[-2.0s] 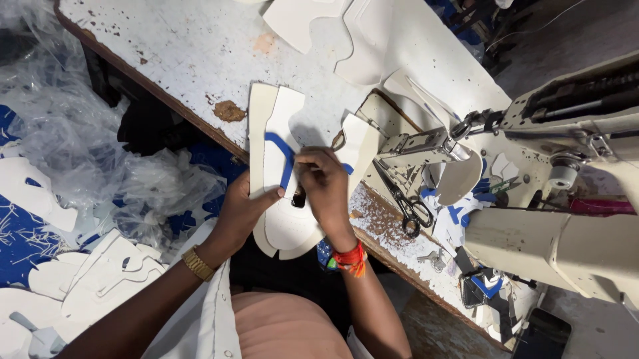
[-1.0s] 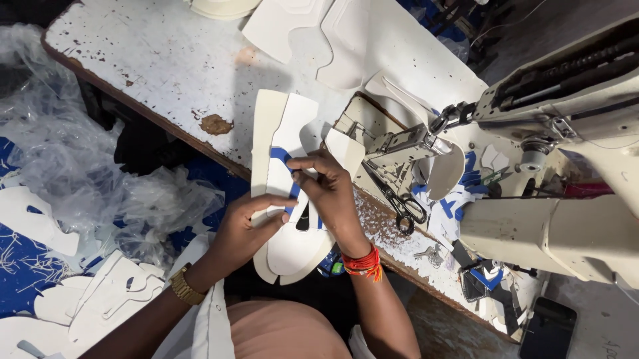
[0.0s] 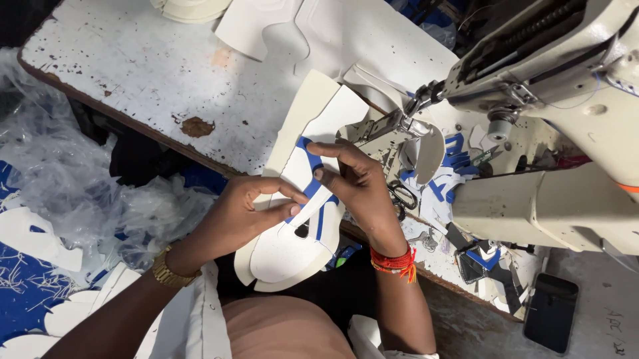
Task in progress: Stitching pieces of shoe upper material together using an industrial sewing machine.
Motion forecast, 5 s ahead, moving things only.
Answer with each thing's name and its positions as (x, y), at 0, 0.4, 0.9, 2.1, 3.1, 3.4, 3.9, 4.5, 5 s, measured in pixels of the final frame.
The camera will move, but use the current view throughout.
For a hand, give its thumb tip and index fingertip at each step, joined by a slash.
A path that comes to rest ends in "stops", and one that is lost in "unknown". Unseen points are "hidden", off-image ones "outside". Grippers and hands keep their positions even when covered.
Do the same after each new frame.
white shoe upper with blue trim: (303, 194) (321, 202) (335, 185) (334, 149) (336, 157) (347, 151) (371, 172) (383, 165) (391, 166)
angled blue trim strip: (315, 175) (366, 201) (404, 194) (400, 149) (413, 148) (422, 138) (434, 131) (448, 129) (469, 135)
left hand: (297, 210)/(305, 202) (313, 222)/(320, 217) (340, 184)/(345, 184) (346, 131)/(350, 133) (357, 147)/(363, 142) (366, 138)/(373, 134) (379, 159)/(383, 150) (389, 154)/(399, 141) (396, 156)/(405, 143)
right hand: (318, 176)/(311, 148) (345, 201)/(350, 169) (375, 189)/(394, 163) (379, 163)/(402, 138) (380, 166)/(400, 141) (381, 163)/(399, 136) (432, 207)/(435, 190) (439, 229)/(444, 200) (451, 228)/(452, 208)

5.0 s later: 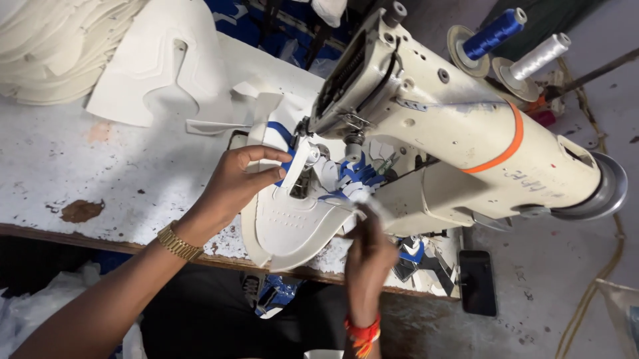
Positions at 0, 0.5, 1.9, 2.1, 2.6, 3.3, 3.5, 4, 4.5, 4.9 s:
white shoe upper with blue trim: (292, 184) (303, 185) (301, 161) (293, 156) stops
angled blue trim strip: (290, 146) (288, 152) (282, 116) (269, 126) stops
white shoe upper with blue trim: (230, 118) (230, 118) (230, 118) (228, 104) (230, 103) (215, 107) (212, 105) (208, 104) (196, 92) (228, 64)
black-handled scissors: (291, 218) (291, 218) (291, 218) (291, 218) (239, 232) (144, 198) (143, 202) (166, 198) (224, 206) (263, 258)
left hand: (285, 175)/(291, 162) (285, 187)/(293, 166) (270, 144)/(260, 125) (276, 133)/(261, 116) (236, 139)/(228, 132) (234, 147)/(229, 141) (231, 147)/(229, 139) (231, 148)/(228, 141) (229, 143)/(225, 131) (214, 78)/(230, 82)
right hand: (359, 224)/(357, 206) (327, 215)/(346, 187) (347, 197)/(347, 180) (325, 237)/(323, 217) (298, 270)/(292, 248) (257, 222)/(251, 207) (244, 217)/(241, 202) (246, 206)/(242, 194) (256, 224)/(256, 195) (284, 278)/(285, 247)

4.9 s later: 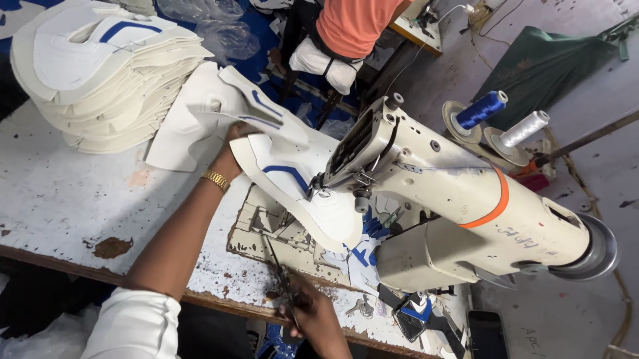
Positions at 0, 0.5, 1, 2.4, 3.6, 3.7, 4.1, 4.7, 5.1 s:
white shoe upper with blue trim: (305, 194) (327, 200) (297, 205) (304, 196) (302, 187) (301, 188) (305, 181) (310, 183) (310, 183)
angled blue trim strip: (292, 172) (311, 182) (286, 207) (305, 211) (308, 193) (307, 193) (305, 191) (307, 178) hidden
black-handled scissors: (282, 277) (311, 262) hidden hidden hidden hidden hidden hidden (323, 249)
left hand: (241, 122)/(254, 126) (317, 172)/(326, 170) (303, 192)/(306, 182) (297, 219)/(293, 192) (301, 175)/(312, 168) (303, 175)/(310, 171) (293, 192)/(292, 172) (303, 169)/(305, 169) (283, 151)/(291, 135)
right hand: (289, 312)/(291, 280) (322, 281)/(323, 254) (324, 226)/(325, 194) (321, 230)/(315, 209) (330, 225)/(324, 187) (333, 227)/(324, 188) (324, 229)/(317, 194) (319, 222)/(320, 189) (319, 229)/(325, 193)

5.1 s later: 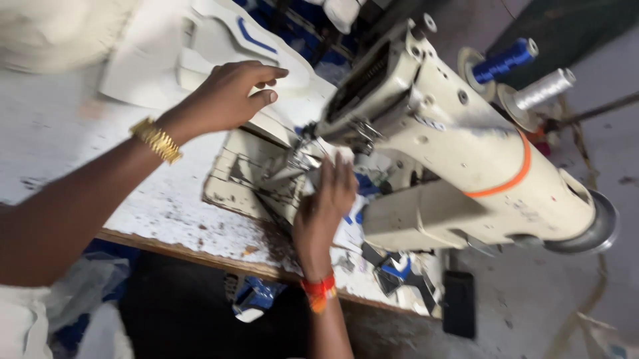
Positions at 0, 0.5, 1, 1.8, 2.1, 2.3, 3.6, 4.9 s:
white shoe upper with blue trim: (305, 145) (295, 130) stops
white shoe upper with blue trim: hidden outside (106, 48) (192, 199) (186, 199) (190, 204) (190, 211) (193, 217)
left hand: (273, 104)/(284, 86) outside unknown
right hand: (313, 197)/(322, 157) (307, 238)/(313, 222) (287, 248)/(290, 226) (243, 225)/(236, 221) (349, 204)/(352, 194) (348, 202)/(351, 191) (177, 207)/(173, 181) (185, 204)/(190, 166)

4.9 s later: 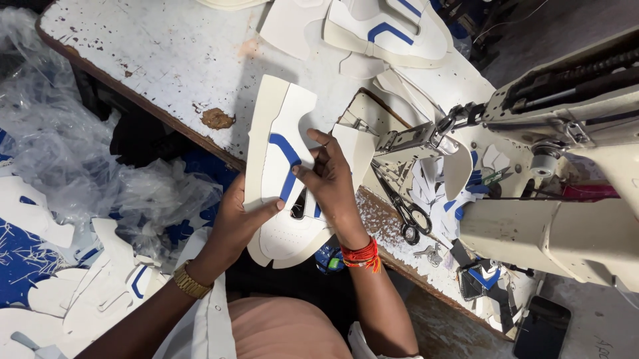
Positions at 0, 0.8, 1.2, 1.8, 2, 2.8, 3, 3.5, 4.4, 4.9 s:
white shoe upper with blue trim: (298, 184) (303, 189) (304, 189) (321, 204) (329, 205) (356, 216) (355, 196) (354, 171) (357, 171) (376, 171)
angled blue trim strip: (293, 162) (299, 161) (304, 165) (333, 186) (343, 188) (381, 211) (382, 189) (385, 167) (396, 157) (413, 147)
left hand: (281, 203)/(273, 172) (288, 199)/(295, 186) (293, 203)/(299, 190) (298, 227)/(322, 210) (305, 229)/(332, 214) (344, 216)/(370, 216) (350, 184)/(373, 187) (360, 154)/(377, 162) (367, 157)/(387, 153) (387, 153)/(408, 144)
right hand: (294, 170)/(308, 133) (299, 169)/(294, 147) (304, 174)/(300, 151) (335, 195)/(334, 166) (344, 199)/(344, 168) (395, 214)/(406, 192) (397, 193)/(409, 173) (400, 176)/(414, 157) (406, 169)/(423, 148) (410, 173)/(427, 148)

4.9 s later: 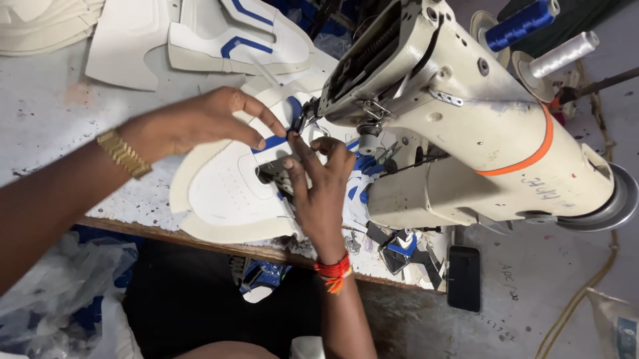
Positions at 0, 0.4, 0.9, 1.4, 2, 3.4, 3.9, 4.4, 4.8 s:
white shoe upper with blue trim: (275, 80) (275, 80) (275, 80) (275, 80) (275, 80) (219, 69) (207, 47) outside (228, 15)
black-handled scissors: (325, 210) (325, 210) (325, 210) (325, 210) (325, 210) (255, 177) (251, 176) (299, 198) hidden
white shoe upper with blue trim: (255, 168) (285, 167) (298, 170) (307, 157) (315, 135) (312, 131) (312, 131) (312, 131) (269, 139)
angled blue trim strip: (285, 135) (295, 120) (294, 122) (294, 121) (300, 85) (294, 98) (294, 98) (294, 98) (249, 145)
left hand: (261, 147)/(280, 133) (280, 152)/(291, 132) (285, 158)/(294, 138) (290, 153)/(295, 136) (292, 120)/(291, 110) (240, 116)/(233, 104) (235, 88)/(230, 74) outside (298, 126)/(305, 113)
right hand: (287, 160)/(294, 132) (311, 159)/(303, 130) (381, 209)/(349, 199) (334, 190)/(342, 172) (353, 155)/(363, 138) (248, 198)/(261, 173) (253, 204)/(253, 176) (308, 244)/(304, 217) (316, 182)/(329, 134)

